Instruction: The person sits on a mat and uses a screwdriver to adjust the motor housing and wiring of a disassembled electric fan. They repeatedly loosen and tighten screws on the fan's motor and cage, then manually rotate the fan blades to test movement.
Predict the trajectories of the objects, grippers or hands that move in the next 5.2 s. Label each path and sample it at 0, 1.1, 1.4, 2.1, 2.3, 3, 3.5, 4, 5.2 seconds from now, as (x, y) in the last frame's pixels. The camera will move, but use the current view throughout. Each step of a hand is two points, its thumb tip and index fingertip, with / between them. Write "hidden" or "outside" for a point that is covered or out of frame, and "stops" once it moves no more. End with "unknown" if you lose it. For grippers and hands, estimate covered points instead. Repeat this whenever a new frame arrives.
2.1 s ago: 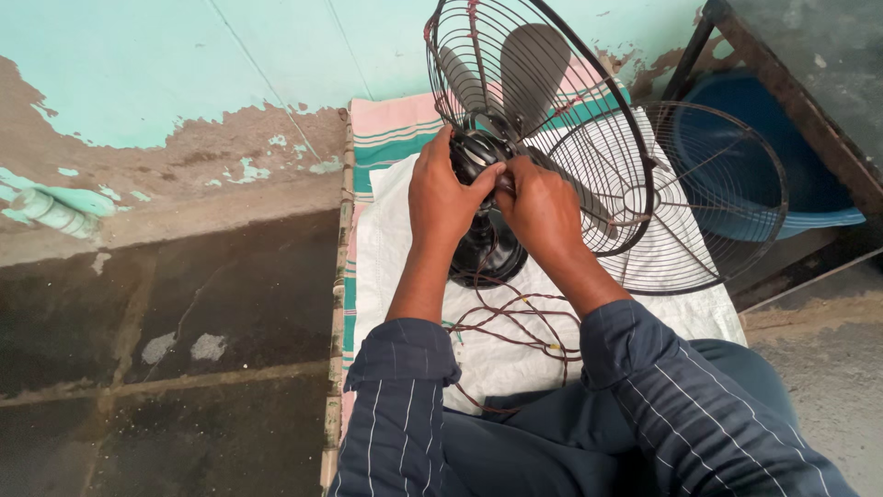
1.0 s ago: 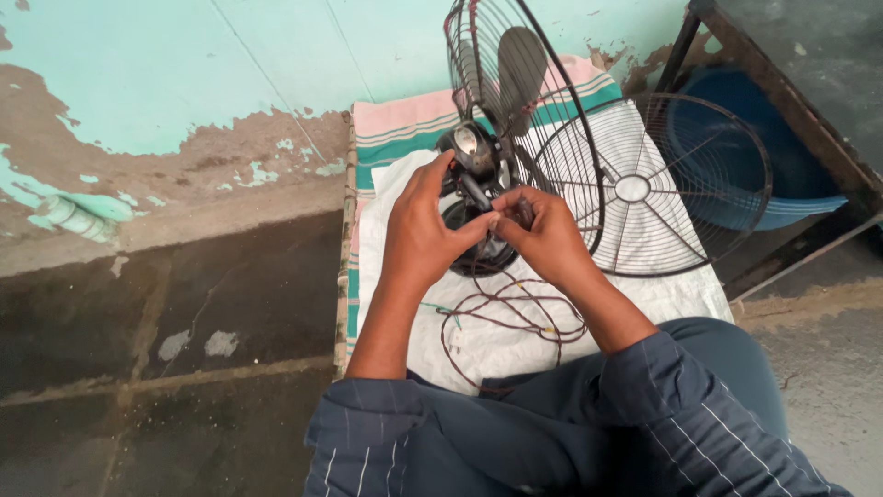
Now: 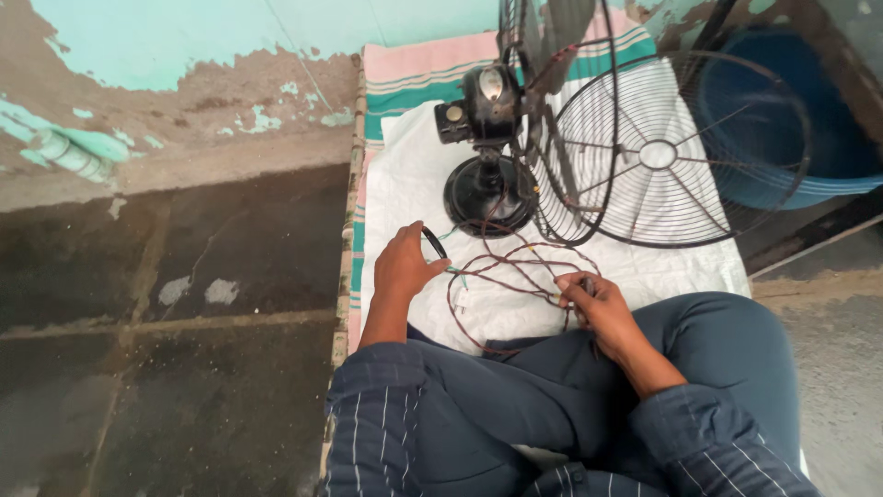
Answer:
dark-handled screwdriver: (585, 287) (586, 296) (587, 294) (603, 327) hidden hidden hidden hidden (579, 122)
small curved black fan handle: (435, 243) (442, 255) stops
left hand: (447, 265)/(417, 223) (438, 273)/(435, 249) (442, 286)/(434, 252) (583, 428)/(579, 400) (589, 414)/(578, 358) unknown
right hand: (564, 283)/(559, 284) (561, 288)/(558, 290) (561, 288)/(556, 287) (583, 323)/(579, 346) (584, 333)/(576, 328) (714, 198)/(721, 173) (687, 110)/(701, 90) (673, 186)/(689, 170) (560, 125)/(581, 119)

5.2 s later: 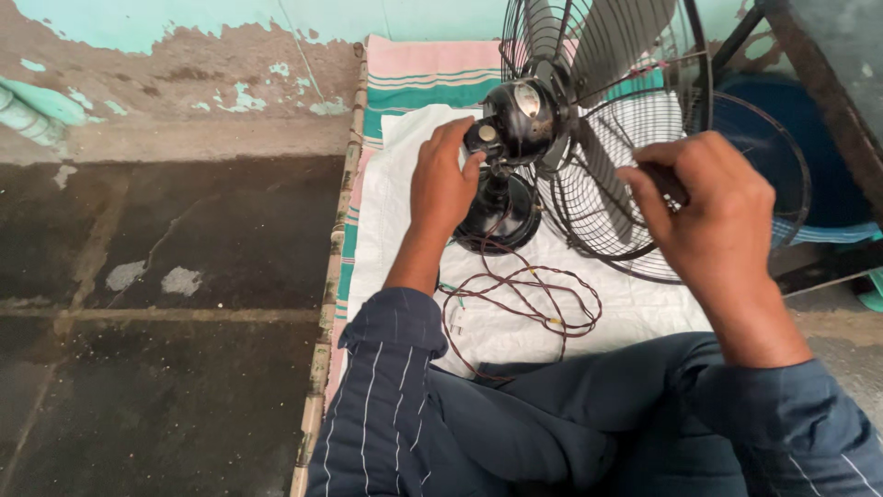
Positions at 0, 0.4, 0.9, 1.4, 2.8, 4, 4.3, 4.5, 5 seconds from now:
dark-handled screwdriver: (643, 168) (623, 152) (581, 160) (608, 144) (601, 131) (606, 144) (585, 164) (582, 175) (568, 167)
left hand: (479, 159)/(469, 119) (485, 167)/(471, 126) (492, 168)/(473, 128) (494, 172)/(472, 132) (494, 173)/(471, 134) (496, 170)/(480, 134) (504, 160)/(489, 129) (497, 150)/(487, 125) (498, 145)/(488, 125)
right hand: (622, 168)/(646, 166) (615, 162)/(633, 150) (576, 165)/(593, 156) (603, 138)/(620, 139) (597, 128)/(614, 125) (603, 140)/(617, 144) (582, 167)/(593, 160) (575, 179)/(586, 171) (562, 171)/(578, 161)

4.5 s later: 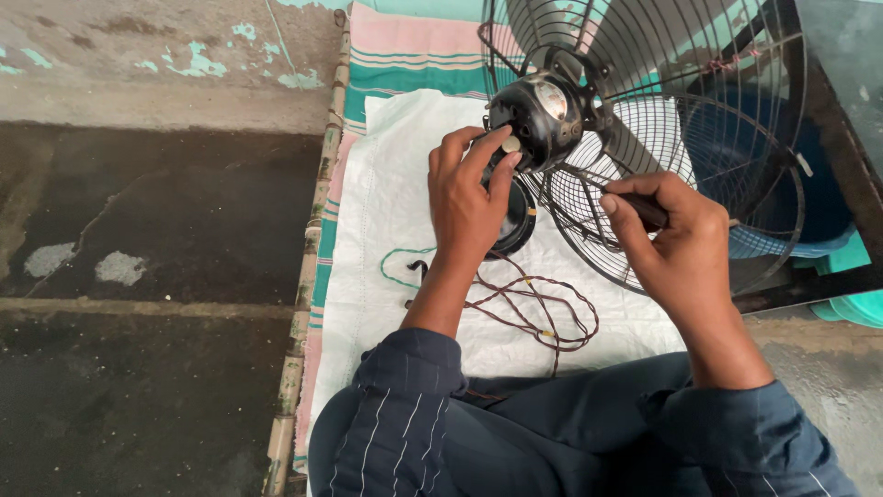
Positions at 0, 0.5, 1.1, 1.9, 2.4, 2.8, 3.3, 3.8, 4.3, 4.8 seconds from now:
black electric table fan: (549, 115) (548, 114) (546, 110) (548, 95) (544, 102) (548, 116) (552, 117) (552, 117) (548, 118) (548, 123)
dark-handled screwdriver: (614, 195) (599, 184) (552, 144) hidden hidden (554, 198) (541, 196) (545, 194) (546, 204) (548, 248)
left hand: (515, 157)/(506, 128) (515, 151)/(507, 127) (516, 158)/(504, 129) (511, 170)/(486, 122) (503, 173)/(487, 123) (505, 169)/(483, 122) (505, 171)/(478, 123) (492, 182)/(475, 124) (492, 179)/(469, 131) (488, 178)/(465, 128)
right hand: (606, 199)/(618, 190) (593, 188)/(609, 178) (529, 147)/(532, 129) (507, 151)/(520, 133) (514, 154)/(529, 145) (529, 179)/(521, 189) (534, 171)/(521, 177) (528, 169)/(524, 178) (531, 183)/(523, 187) (591, 222)/(544, 236)

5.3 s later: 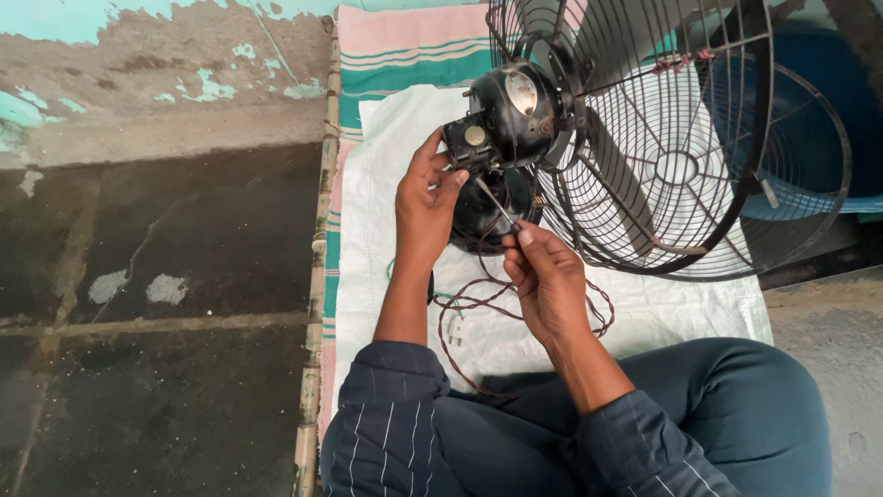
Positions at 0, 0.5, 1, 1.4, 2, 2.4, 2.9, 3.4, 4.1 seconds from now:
right hand: (528, 235)/(515, 224) (522, 227)/(502, 232) (521, 224)/(499, 227) (519, 225)/(499, 228) (520, 225)/(498, 230) (519, 225)/(497, 228) (519, 225)/(498, 228) (513, 225)/(499, 225) (498, 230)/(499, 222)

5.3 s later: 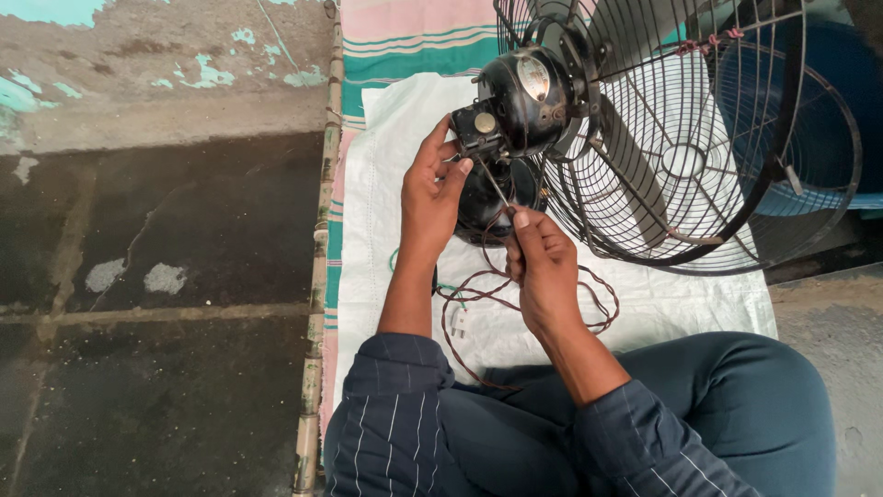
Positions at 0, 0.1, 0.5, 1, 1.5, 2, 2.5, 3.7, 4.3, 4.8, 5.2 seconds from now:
dark-handled screwdriver: (509, 210) (508, 210) (507, 209) (507, 210) (505, 208) (506, 215) (571, 210) (628, 216) (565, 173) (532, 217) (522, 194)
left hand: (470, 164)/(448, 115) (470, 164)/(448, 114) (471, 163)/(449, 113) (473, 159)/(451, 114) (471, 156)/(453, 113) (471, 155)/(451, 114) (464, 148)/(443, 115) (481, 153)/(452, 96) (480, 146)/(459, 130) (487, 151)/(481, 145) (470, 147)/(438, 102)
right hand: (522, 216)/(505, 215) (521, 217)/(504, 215) (519, 217)/(503, 214) (517, 218)/(505, 215) (507, 220)/(504, 213) (503, 225)/(508, 212) (574, 221)/(577, 209) (639, 231)/(671, 225) (585, 184)/(610, 180) (566, 241)/(563, 240) (533, 204)/(540, 207)

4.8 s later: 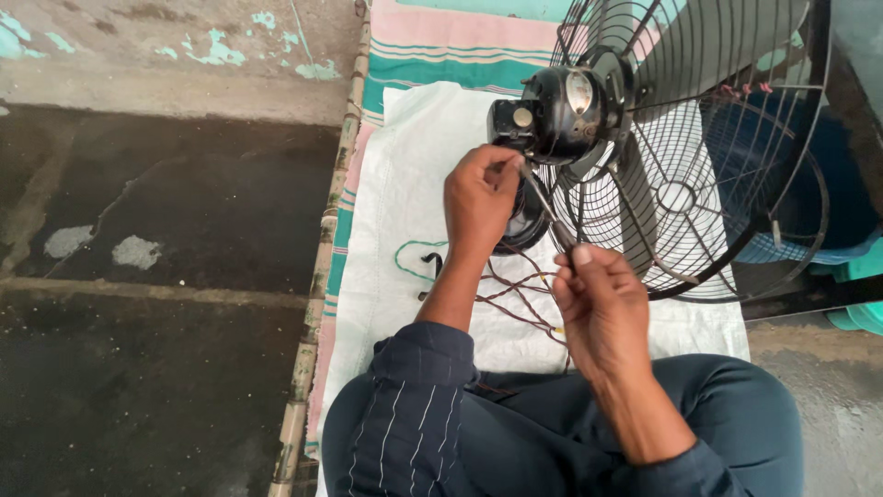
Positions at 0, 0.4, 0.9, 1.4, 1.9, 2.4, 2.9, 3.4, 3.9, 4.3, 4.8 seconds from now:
dark-handled screwdriver: (557, 226) (550, 204) (552, 189) (545, 163) (541, 164) (549, 175) (547, 167) (548, 165) (549, 160) (551, 169) (552, 158)
left hand: (519, 161)/(514, 155) (507, 154)/(488, 108) (507, 152)/(493, 113) stops
right hand: (587, 251)/(582, 251) (560, 214)/(563, 218) (554, 200)/(572, 202) (549, 180)/(549, 165) (549, 184)/(547, 170) (550, 193)/(555, 177) (549, 180)/(559, 166) (546, 173)/(558, 160) (549, 170)/(561, 157) (551, 178)/(562, 170) (552, 166)/(564, 156)

